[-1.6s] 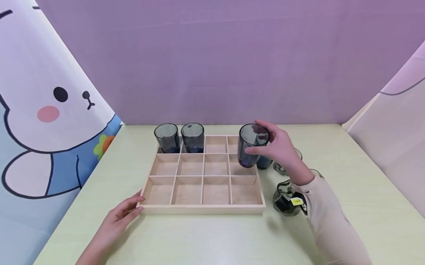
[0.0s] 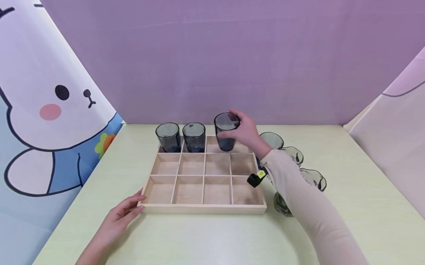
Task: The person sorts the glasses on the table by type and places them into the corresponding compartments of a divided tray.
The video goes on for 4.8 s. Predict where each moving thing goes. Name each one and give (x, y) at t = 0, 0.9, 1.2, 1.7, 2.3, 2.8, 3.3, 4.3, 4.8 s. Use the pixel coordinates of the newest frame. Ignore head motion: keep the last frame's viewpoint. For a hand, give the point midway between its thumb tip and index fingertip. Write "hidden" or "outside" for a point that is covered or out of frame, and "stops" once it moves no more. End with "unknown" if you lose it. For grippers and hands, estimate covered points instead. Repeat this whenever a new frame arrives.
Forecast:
tall blue-gray glass tumbler: (226, 131) (219, 135) stops
right hand: (222, 121) (215, 126) (215, 129) (214, 130) (214, 130) (218, 121) (231, 119) (268, 126) (273, 138)

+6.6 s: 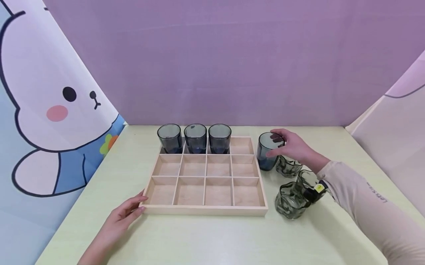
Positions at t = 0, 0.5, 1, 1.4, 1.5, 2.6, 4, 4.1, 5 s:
tall blue-gray glass tumbler: (270, 151) (272, 139) (270, 134) (266, 127) (264, 127) (248, 130) (242, 138) stops
right hand: (268, 142) (271, 129) (271, 121) (267, 117) (266, 116) (250, 120) (241, 133) stops

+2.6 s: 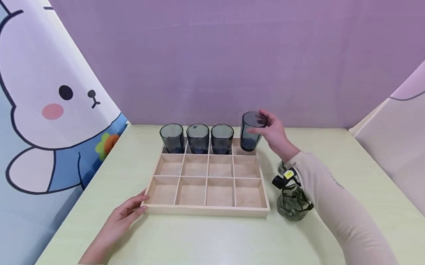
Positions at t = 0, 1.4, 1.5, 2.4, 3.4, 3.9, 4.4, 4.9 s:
tall blue-gray glass tumbler: (252, 131) (246, 139) stops
right hand: (253, 120) (244, 133) (244, 134) (245, 132) (263, 130) (275, 141) (287, 156) (301, 170)

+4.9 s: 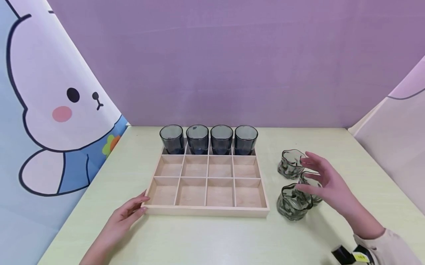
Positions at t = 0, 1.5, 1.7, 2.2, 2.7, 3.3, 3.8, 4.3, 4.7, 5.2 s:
short wavy smoky-green glass: (295, 202) (285, 198) (284, 197) (283, 196) (283, 196) (284, 190) (284, 181) (275, 176) (260, 173) (241, 169)
right hand: (301, 169) (290, 193) (284, 191) (281, 191) (280, 191) (283, 186) (284, 176) (275, 170) (261, 167) (240, 163)

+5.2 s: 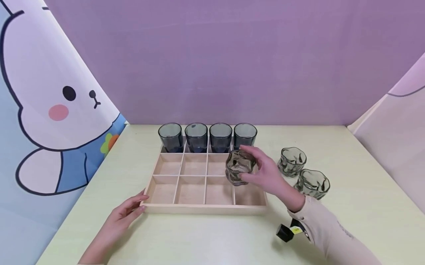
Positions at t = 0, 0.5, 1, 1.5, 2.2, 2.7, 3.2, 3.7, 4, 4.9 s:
short wavy smoky-green glass: (240, 168) (217, 164) (196, 162) (180, 157) (166, 156) (167, 160) stops
right hand: (239, 161) (215, 157) (193, 153) (176, 148) (163, 148) (163, 156) (163, 160) (168, 155) (173, 155) (211, 161)

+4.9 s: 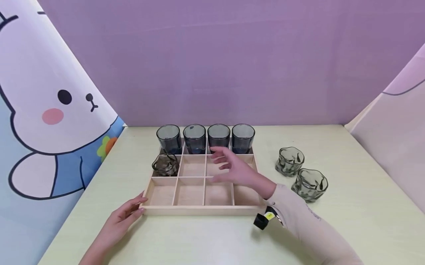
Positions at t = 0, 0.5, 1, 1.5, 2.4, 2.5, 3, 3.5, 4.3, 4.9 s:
short wavy smoky-green glass: (310, 185) (310, 185) (310, 185) (310, 185) (310, 185) (310, 185) (301, 180) (283, 172) (249, 166) (220, 161)
right hand: (210, 162) (241, 165) (268, 167) (304, 168) (308, 180) (307, 180) (297, 174) (278, 167) (244, 161) (214, 156)

